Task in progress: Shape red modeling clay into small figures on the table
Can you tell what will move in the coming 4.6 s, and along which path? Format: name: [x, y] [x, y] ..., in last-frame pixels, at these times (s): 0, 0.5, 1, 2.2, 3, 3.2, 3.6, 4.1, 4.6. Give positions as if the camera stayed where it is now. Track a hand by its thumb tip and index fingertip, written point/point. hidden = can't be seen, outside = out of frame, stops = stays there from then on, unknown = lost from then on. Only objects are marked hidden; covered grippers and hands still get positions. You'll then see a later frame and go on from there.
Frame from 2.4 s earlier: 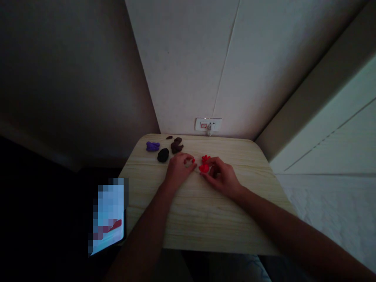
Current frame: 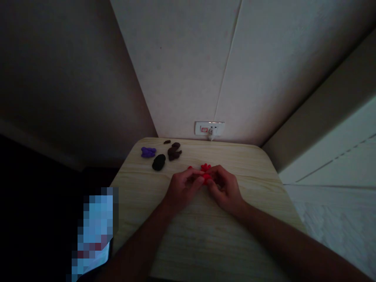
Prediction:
left hand: [204, 179]/[206, 175] [201, 174]/[203, 183] [202, 175]/[204, 177] [208, 181]/[205, 184] [204, 181]/[201, 177] [204, 182]/[200, 177] [204, 181]/[199, 177] [208, 189]/[203, 173] [206, 180]/[206, 179]
right hand: [206, 181]/[207, 178] [205, 183]/[207, 179] [202, 183]/[207, 174] [207, 183]/[206, 181] [210, 178]/[215, 173] [212, 179]/[213, 173] [205, 186]/[205, 171] [208, 186]/[203, 182] [205, 185]/[208, 188]

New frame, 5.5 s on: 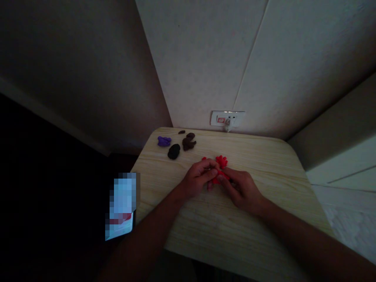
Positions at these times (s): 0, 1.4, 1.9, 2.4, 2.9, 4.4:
red clay lump: [217, 178] [223, 173] [220, 170] [220, 172] [219, 168] [218, 168]
left hand: [220, 171]/[217, 173] [222, 171]/[218, 171] [219, 171]/[216, 164] [217, 169]/[216, 169] [222, 174]/[216, 171] [218, 171]/[217, 164]
right hand: [218, 178]/[218, 186] [227, 174]/[220, 183] [223, 173]/[224, 184] [222, 175]/[224, 186] [223, 173]/[223, 183] [224, 176]/[221, 165]

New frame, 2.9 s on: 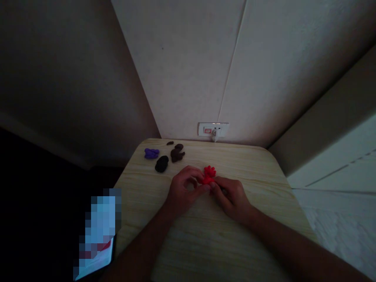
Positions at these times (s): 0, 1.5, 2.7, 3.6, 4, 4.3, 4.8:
red clay lump: [207, 180] [206, 180] [209, 184] [207, 191] [209, 187] stops
left hand: [210, 187]/[204, 184] [206, 184]/[205, 177] [207, 184]/[208, 184] [210, 186]/[206, 190] [215, 192]/[211, 190] [213, 187]/[211, 189] [209, 180]/[208, 189]
right hand: [211, 186]/[212, 196] [212, 189]/[208, 178] [211, 189]/[209, 190] [211, 189]/[211, 194] [213, 185]/[214, 194] [210, 188]/[212, 188] [207, 191]/[210, 187]

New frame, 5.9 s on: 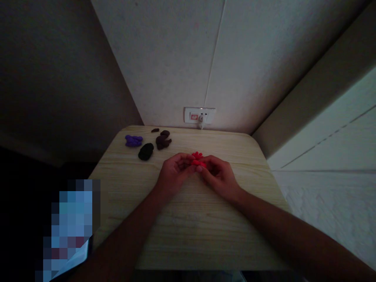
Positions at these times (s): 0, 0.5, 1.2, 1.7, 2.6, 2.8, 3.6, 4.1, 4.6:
red clay lump: [199, 163] [171, 157] [197, 176] [193, 177] [195, 166] stops
left hand: [201, 170]/[195, 161] [168, 152]/[169, 151] [201, 182]/[197, 172] [196, 168]/[191, 177] [197, 168]/[189, 164] [197, 169]/[189, 164] [199, 171]/[195, 164] [199, 171]/[197, 163] [194, 166]/[195, 164]
right hand: [196, 170]/[197, 166] [188, 204]/[188, 199] [196, 173]/[200, 181] [194, 176]/[202, 172] [199, 164]/[202, 166] [199, 162]/[202, 165] [195, 172]/[197, 172] [194, 171]/[195, 165] [196, 168]/[198, 169]

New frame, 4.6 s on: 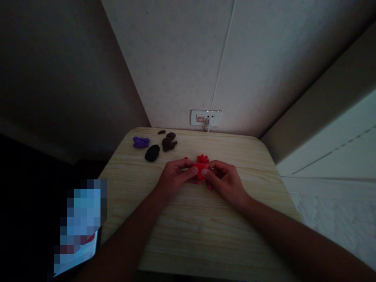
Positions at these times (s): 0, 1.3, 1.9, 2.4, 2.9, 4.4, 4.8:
right hand: [201, 172]/[203, 172] [203, 173]/[206, 165] [197, 180]/[201, 170] [203, 172]/[202, 172] [201, 180]/[204, 169] [203, 175]/[203, 170] [200, 180]/[202, 177]

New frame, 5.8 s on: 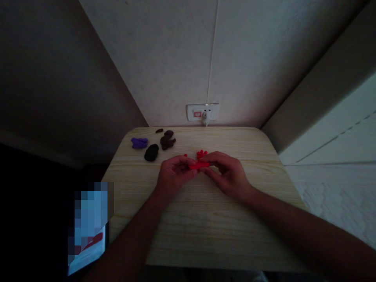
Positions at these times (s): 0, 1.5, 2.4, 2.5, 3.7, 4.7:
red clay lump: [199, 166] [199, 169] [199, 166] [199, 169] [202, 168] [201, 178]
left hand: [199, 172]/[193, 166] [202, 171]/[201, 172] [202, 170]/[198, 169] [202, 168]/[196, 170] [201, 171]/[202, 174] [200, 169]/[199, 179]
right hand: [202, 172]/[199, 163] [203, 170]/[201, 171] [205, 167]/[198, 165] [203, 170]/[198, 173] [201, 174]/[203, 171] [204, 175]/[205, 177]

